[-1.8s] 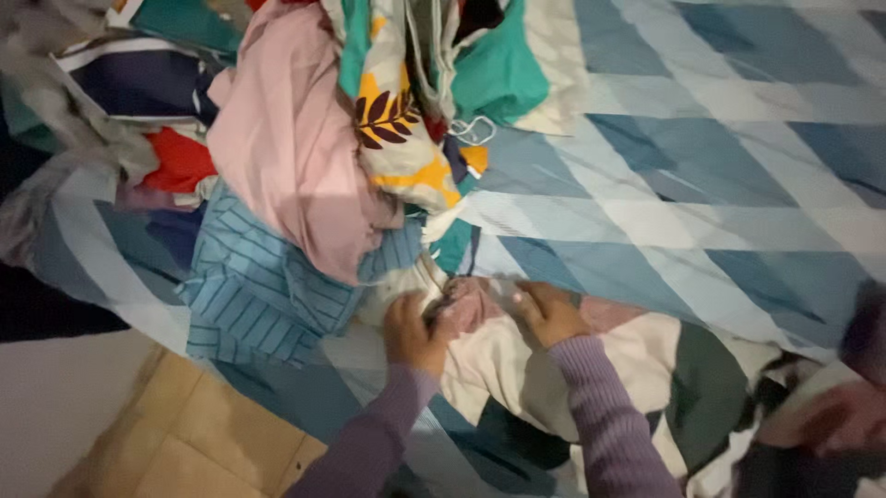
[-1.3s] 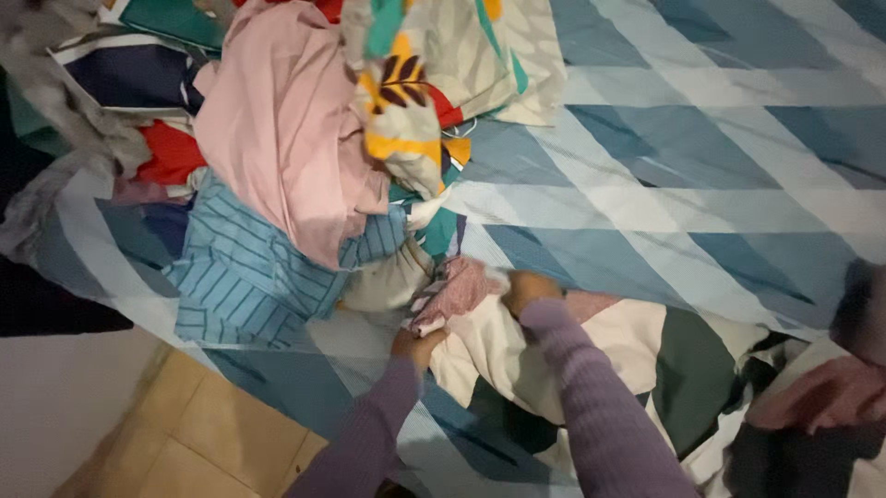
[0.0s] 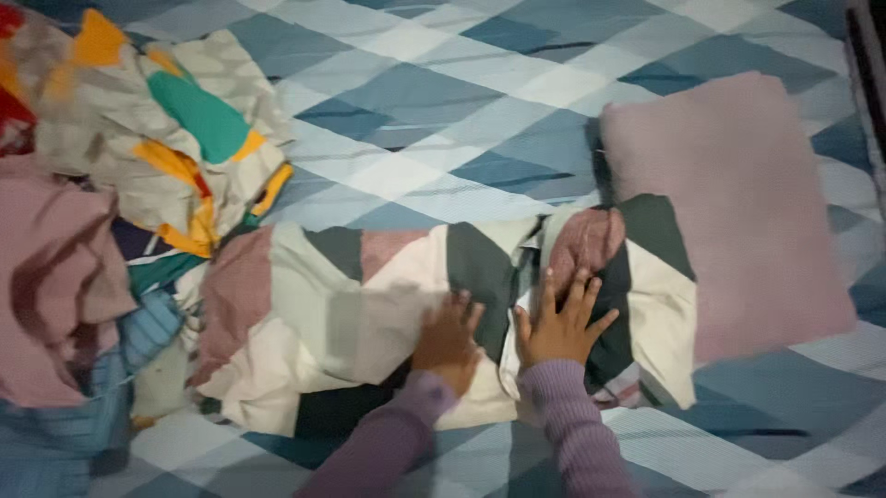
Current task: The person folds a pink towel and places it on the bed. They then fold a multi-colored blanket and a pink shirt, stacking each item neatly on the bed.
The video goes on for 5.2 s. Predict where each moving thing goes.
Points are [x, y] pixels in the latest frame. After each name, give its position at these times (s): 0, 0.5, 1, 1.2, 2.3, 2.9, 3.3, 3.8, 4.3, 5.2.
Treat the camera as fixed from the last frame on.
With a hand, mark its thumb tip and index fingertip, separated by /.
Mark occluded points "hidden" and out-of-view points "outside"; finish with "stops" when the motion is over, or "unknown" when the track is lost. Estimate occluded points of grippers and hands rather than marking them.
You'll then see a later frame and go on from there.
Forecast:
multi-colored geometric blanket: [443, 315] [445, 322] [441, 320] [415, 320] [388, 297] [391, 316] [394, 320] [389, 308] [416, 312] [370, 320]
left hand: [479, 350]/[473, 304] [534, 327]/[515, 305] [557, 320]/[513, 292] [501, 273]/[489, 270] [464, 286]/[452, 245] [470, 338]/[449, 296] [471, 355]/[452, 308] [474, 282]/[456, 234] [482, 305]/[442, 287] [331, 309]/[333, 294]
right hand: [521, 309]/[553, 272] [636, 311]/[657, 300] [626, 310]/[660, 318] [555, 327]/[578, 323] [466, 269]/[485, 229] [470, 315]/[489, 274] [475, 333]/[497, 292] [481, 269]/[493, 231] [521, 320]/[554, 297] [349, 343]/[359, 290]

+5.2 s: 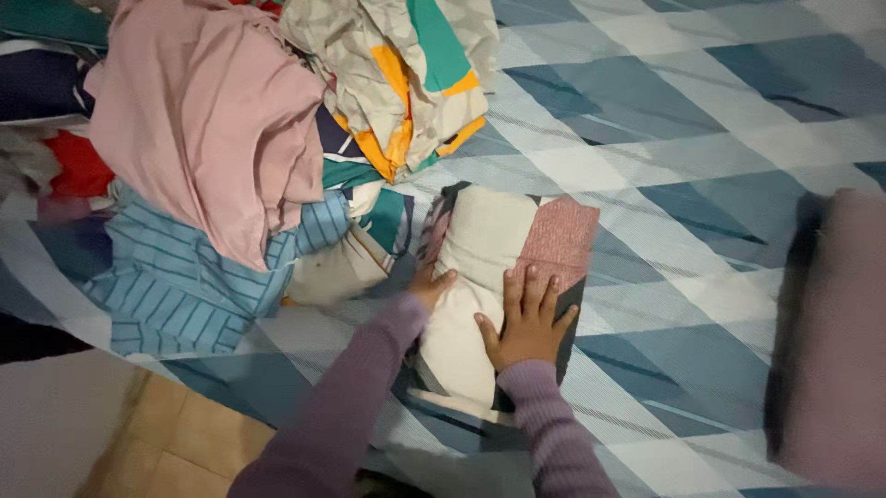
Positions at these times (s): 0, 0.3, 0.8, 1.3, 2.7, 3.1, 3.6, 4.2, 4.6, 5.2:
multi-colored geometric blanket: [498, 297] [495, 295] [499, 293] [487, 294] [503, 276] [514, 285] [520, 292] [511, 284] [516, 302] [519, 292]
left hand: [460, 270]/[459, 254] [469, 342]/[434, 310] [466, 337]/[443, 304] [452, 328]/[423, 303] [503, 418]/[536, 371] [500, 266]/[474, 228] [484, 178]/[474, 186] [502, 307]/[513, 256] [490, 378]/[484, 313] [520, 267]/[526, 215]
right hand: [481, 313]/[514, 268] [487, 228]/[509, 191] [474, 195]/[490, 190] [476, 207]/[492, 172] [493, 173]/[505, 175] [608, 217]/[623, 219] [589, 216]/[602, 237] [500, 308]/[543, 268] [483, 375]/[528, 333] [525, 265]/[562, 224]

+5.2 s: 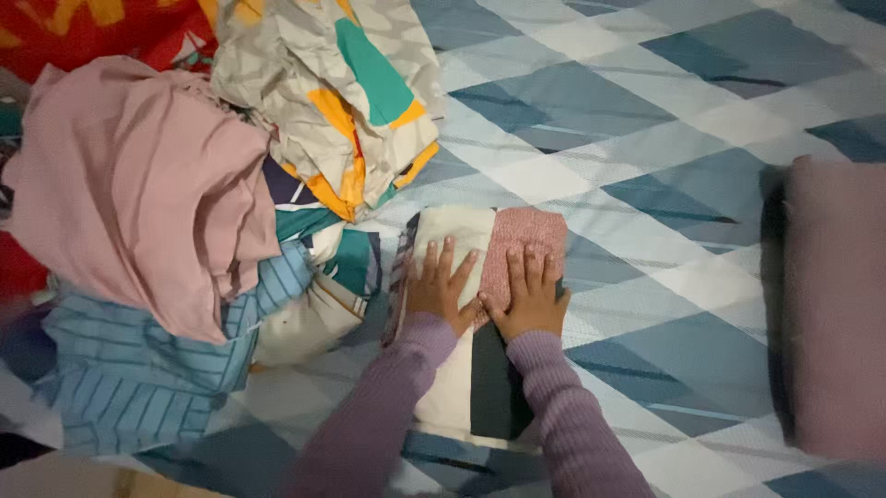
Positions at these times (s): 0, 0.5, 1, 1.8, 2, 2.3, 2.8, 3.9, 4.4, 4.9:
multi-colored geometric blanket: [482, 325] [473, 334] [610, 342] [686, 199] [677, 210] [673, 214] [698, 208] [675, 219] stops
folded pink towel: [839, 307] [839, 307] [839, 307] [839, 307] [839, 307] [839, 307] outside [727, 343] [785, 232] [772, 245]
left hand: [478, 300]/[474, 249] [451, 307]/[407, 285] [579, 307]/[548, 294] [667, 179]/[616, 163] [657, 191]/[618, 175] [659, 191]/[612, 174] [736, 300]/[745, 251] [828, 312]/[767, 305] outside/[848, 190] [870, 181]/[803, 169]
right hand: [483, 297]/[513, 251] [518, 335]/[554, 319] [679, 351]/[712, 337] [766, 194]/[788, 182] [748, 204]/[773, 192] [748, 206]/[787, 187] [804, 338]/[838, 321] outside outside outside

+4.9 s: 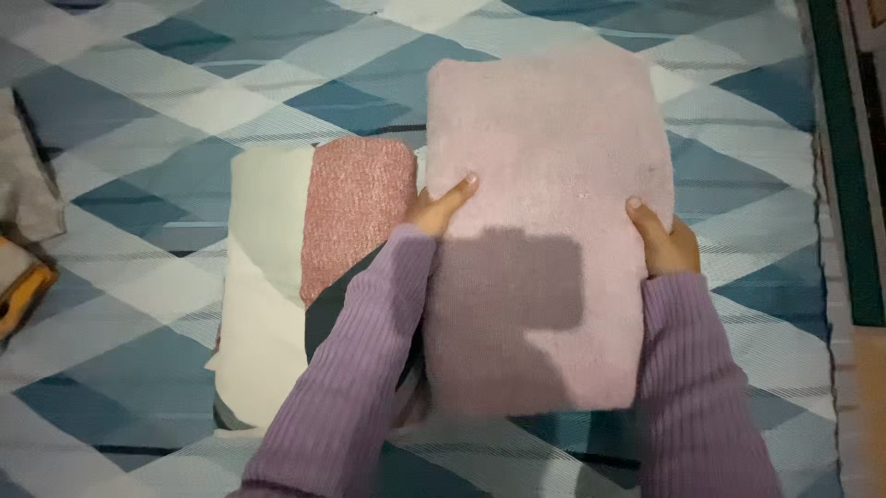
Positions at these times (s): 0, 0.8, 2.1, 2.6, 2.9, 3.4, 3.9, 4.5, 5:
pink shirt: outside outside outside outside outside outside outside [120, 390] [194, 387]
left hand: [476, 179]/[458, 170] [478, 258]/[473, 245] [127, 444]/[116, 393] outside outside outside outside outside outside
right hand: [630, 204]/[640, 211] [623, 283]/[645, 253] [167, 418]/[176, 369] [84, 446]/[95, 395] outside outside outside [184, 474]/[188, 463] [207, 491]/[219, 475]

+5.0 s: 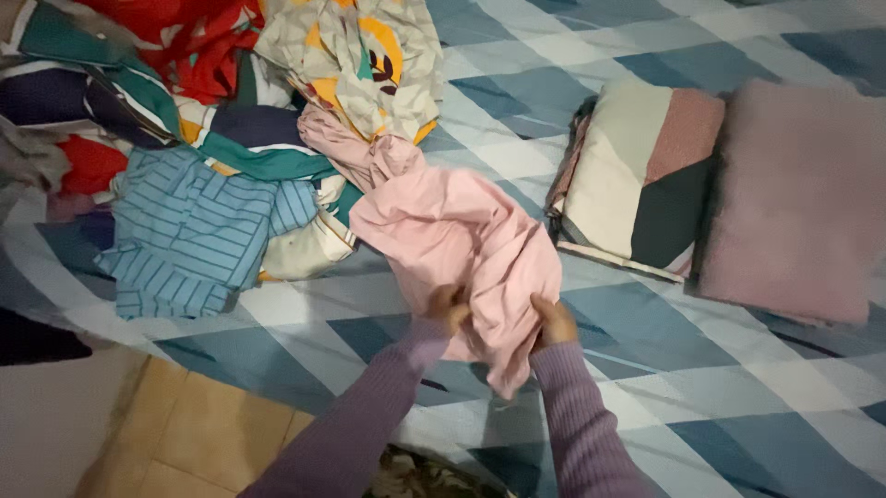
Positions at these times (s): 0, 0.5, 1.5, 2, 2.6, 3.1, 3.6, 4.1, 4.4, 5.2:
pink shirt: [457, 249] [465, 246] [480, 250] [482, 253] [487, 256] [482, 262] [506, 261] [501, 245] [490, 266] [498, 242]
left hand: [469, 307]/[467, 305] [491, 251]/[501, 254] [449, 232]/[457, 239] [483, 253]/[505, 257] [519, 309]/[491, 247] [503, 284]/[502, 257] [486, 292]/[455, 246] [500, 280]/[488, 246] [505, 256]/[500, 225] [525, 247]/[491, 207]
right hand: [537, 296]/[529, 295] [563, 267]/[572, 266] [547, 320]/[545, 315] [523, 306]/[527, 312] [564, 272]/[570, 284] [537, 320]/[538, 289] [652, 271]/[627, 247] [679, 255]/[634, 229] [512, 319]/[537, 285] [499, 293]/[523, 257]

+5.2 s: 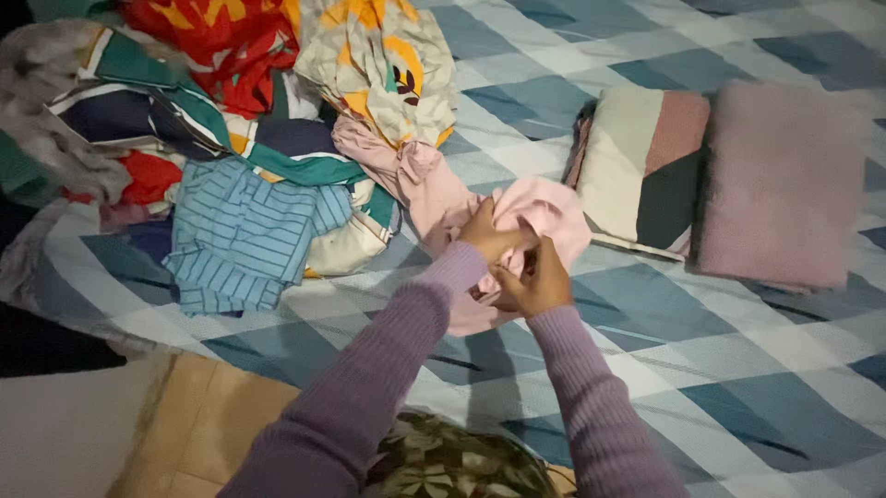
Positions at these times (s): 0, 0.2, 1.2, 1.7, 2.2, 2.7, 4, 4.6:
pink shirt: [498, 235] [494, 240] [513, 252] [503, 247] [513, 274] [475, 244] [532, 280] [504, 273]
left hand: [524, 234]/[492, 203] [495, 255]/[465, 202] [430, 275]/[418, 263] [481, 218]/[478, 204] [471, 272]/[462, 249] [423, 198]/[412, 175] [514, 335]/[502, 268] [461, 244]/[449, 211]
right hand: [503, 269]/[523, 238] [544, 267]/[552, 258] [639, 223]/[620, 216] [546, 242]/[540, 230] [611, 236]/[600, 222] [621, 253]/[611, 237] unknown

